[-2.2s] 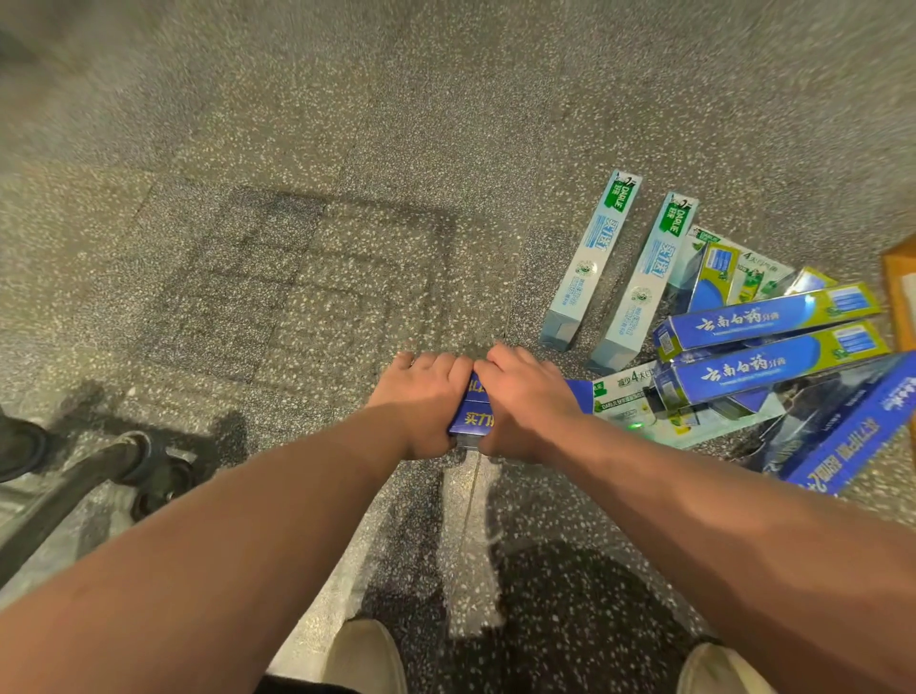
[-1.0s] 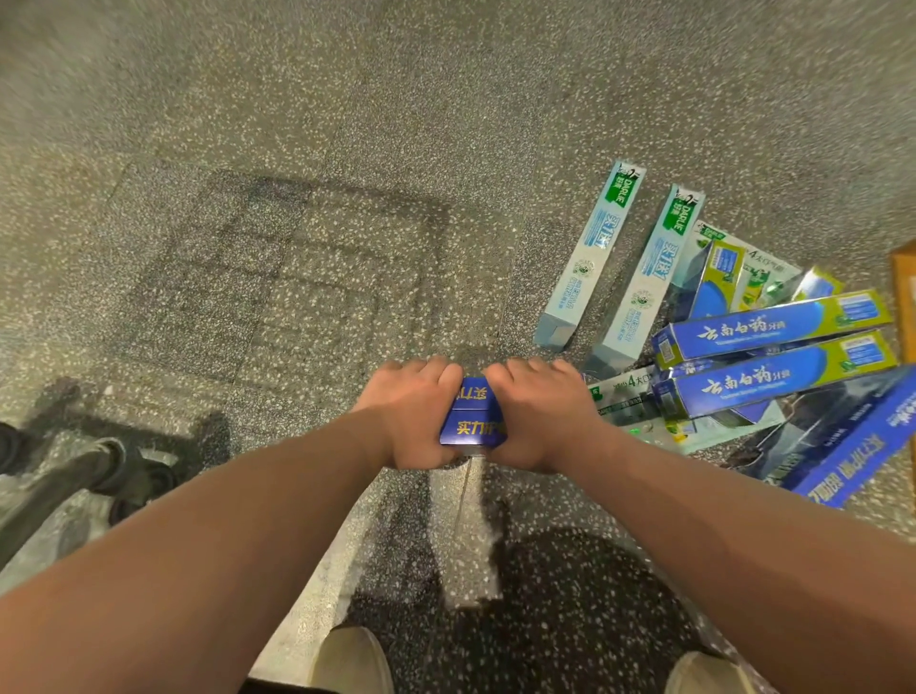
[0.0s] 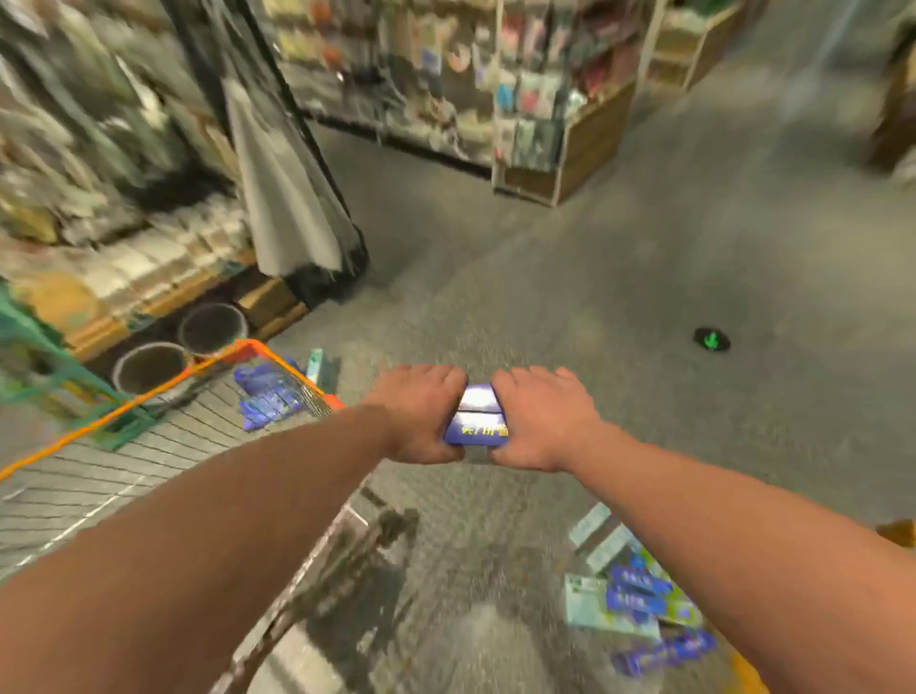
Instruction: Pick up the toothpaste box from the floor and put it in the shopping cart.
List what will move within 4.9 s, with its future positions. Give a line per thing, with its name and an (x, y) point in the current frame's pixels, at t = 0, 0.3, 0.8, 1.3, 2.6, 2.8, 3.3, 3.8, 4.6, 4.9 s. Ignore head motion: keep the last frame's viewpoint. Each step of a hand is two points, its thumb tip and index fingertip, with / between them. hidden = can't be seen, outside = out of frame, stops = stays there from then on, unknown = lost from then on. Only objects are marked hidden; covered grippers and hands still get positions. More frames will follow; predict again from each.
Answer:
pair of dark blue toothpaste boxes: (477, 415) (276, 372) (143, 389) (187, 441) (199, 523) (193, 514) (200, 524) stops
left hand: (465, 451)/(454, 396) (281, 410)/(272, 349) (149, 419)/(148, 369) (183, 457)/(192, 424) (181, 544)/(215, 498) (178, 542)/(214, 483) (184, 451)/(211, 413) (357, 474)/(383, 416) (685, 503)/(687, 464) (690, 530)/(687, 501)
right hand: (489, 449)/(501, 398) (301, 408)/(323, 351) (163, 421)/(185, 369) (188, 470)/(219, 424) (215, 536)/(234, 512) (190, 529)/(227, 500) (185, 457)/(241, 417) (366, 473)/(427, 417) (741, 538)/(778, 520) (744, 552)/(770, 537)

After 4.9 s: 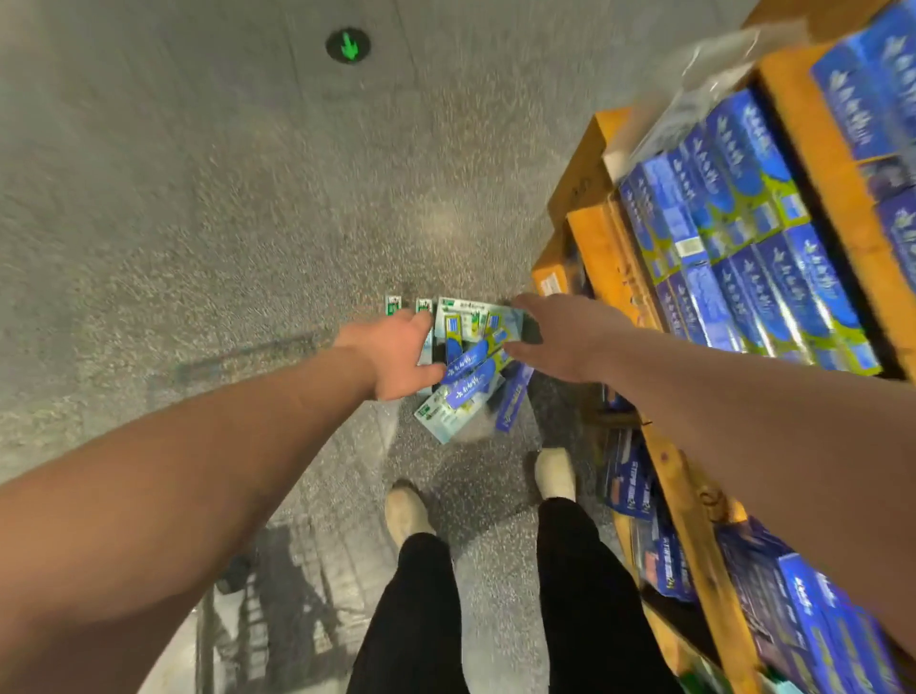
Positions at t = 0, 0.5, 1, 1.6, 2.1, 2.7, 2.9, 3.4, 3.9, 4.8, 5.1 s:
pair of blue and green toothpaste boxes: (472, 369) (472, 369) (479, 373) (484, 374) (480, 338) (321, 261) outside hidden outside outside outside
left hand: (444, 363)/(421, 321) (485, 379)/(459, 351) (475, 397)/(461, 351) (475, 392)/(460, 357) (475, 355)/(460, 307) (320, 430)/(152, 277) unknown
right hand: (503, 340)/(514, 288) (501, 358)/(492, 321) (504, 368)/(477, 330) (505, 369)/(481, 340) (503, 332)/(486, 291) (435, 274)/(301, 141) unknown

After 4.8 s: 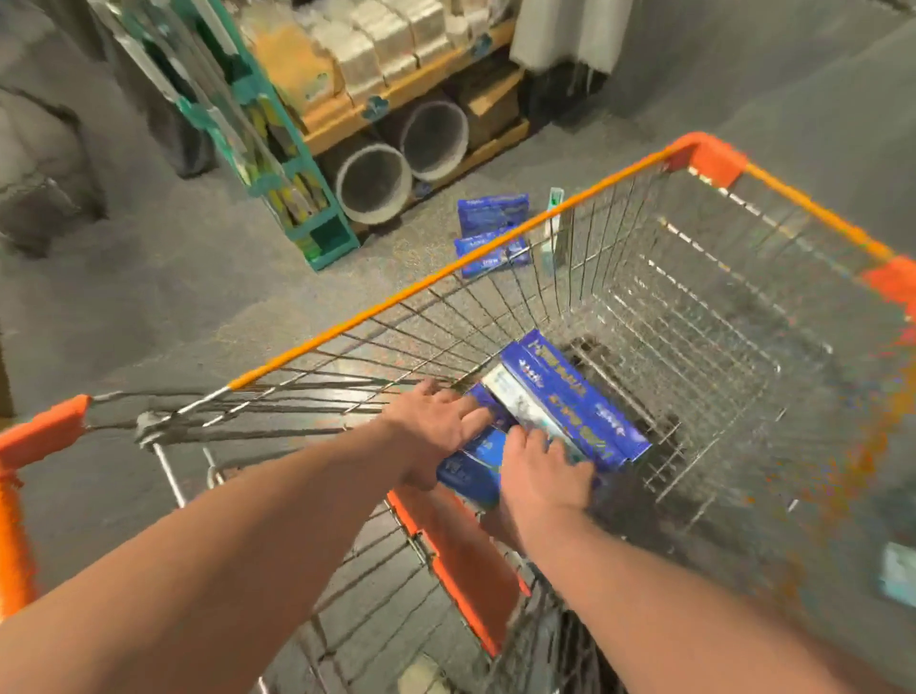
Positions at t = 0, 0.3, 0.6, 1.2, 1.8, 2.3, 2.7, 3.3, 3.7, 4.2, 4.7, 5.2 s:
pair of blue and green toothpaste boxes: (477, 465) (473, 480) (480, 491) (477, 492) (483, 490) (495, 498) stops
left hand: (436, 485)/(483, 414) (455, 459)/(495, 432) (480, 455)/(514, 438) (448, 488)/(508, 445) (471, 478)/(498, 412) (600, 594)/(553, 406) unknown
right hand: (521, 456)/(516, 454) (515, 482)/(499, 503) (530, 480)/(511, 502) (461, 508)/(518, 467) (510, 452)/(526, 430) (682, 567)/(685, 405) unknown

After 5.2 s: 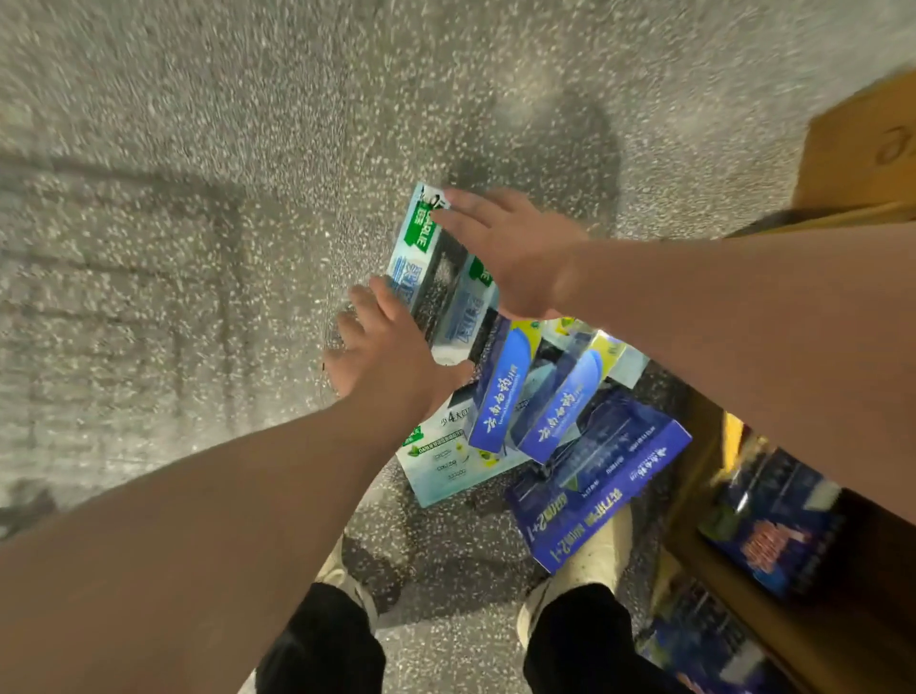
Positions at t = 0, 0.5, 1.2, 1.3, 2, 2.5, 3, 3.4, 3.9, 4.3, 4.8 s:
pair of pale blue Darlie toothpaste boxes: (437, 283) (440, 300) (437, 311) (433, 310) hidden hidden hidden hidden hidden hidden outside
left hand: (474, 367)/(370, 273) (464, 370)/(386, 290) (432, 366)/(376, 286) (429, 368)/(373, 285) unknown
right hand: (509, 289)/(440, 203) (476, 273)/(408, 228) (474, 288)/(408, 255) (477, 295)/(410, 251) unknown

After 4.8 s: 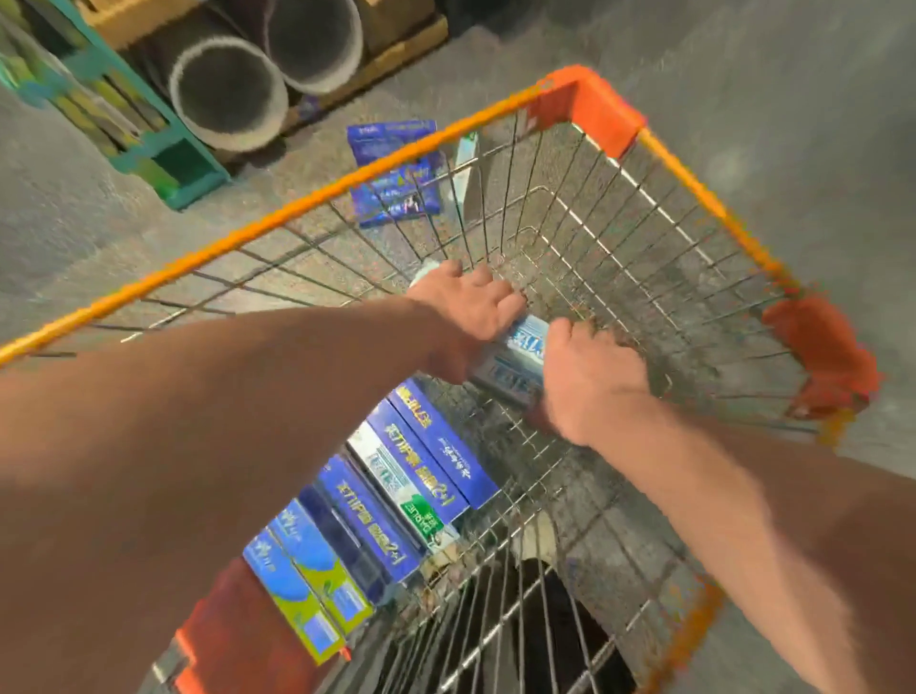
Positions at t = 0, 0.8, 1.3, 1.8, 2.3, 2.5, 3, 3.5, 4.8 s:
pair of pale blue Darlie toothpaste boxes: (515, 359) (478, 385) (469, 394) (471, 403) stops
left hand: (485, 353)/(508, 305) (452, 389)/(490, 338) (456, 406)/(493, 353) (467, 399)/(491, 349) (631, 329)/(623, 209) outside unknown
right hand: (548, 390)/(564, 328) (469, 411)/(512, 379) (468, 422)/(500, 400) (511, 435)/(524, 427) (706, 367)/(746, 263) outside unknown

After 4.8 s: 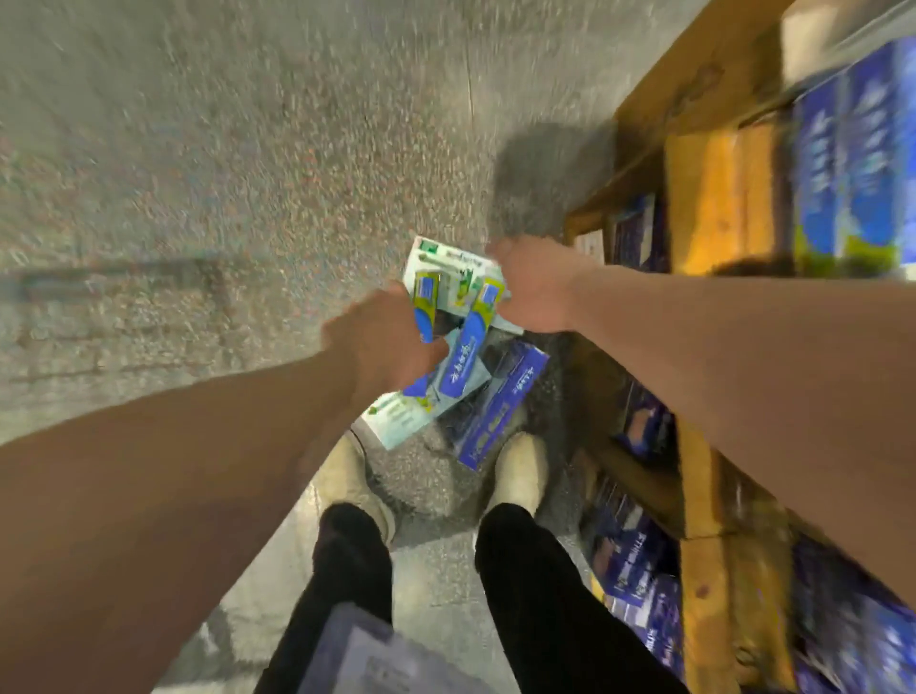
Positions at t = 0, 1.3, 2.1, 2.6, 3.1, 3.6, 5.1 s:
pair of blue and green toothpaste boxes: (448, 336) (455, 334) (439, 291) hidden hidden hidden outside
left hand: (449, 341)/(395, 309) (478, 361)/(421, 319) (421, 333)/(406, 260) unknown
right hand: (506, 299)/(495, 248) (485, 324)/(436, 300) (478, 305)/(433, 231) unknown

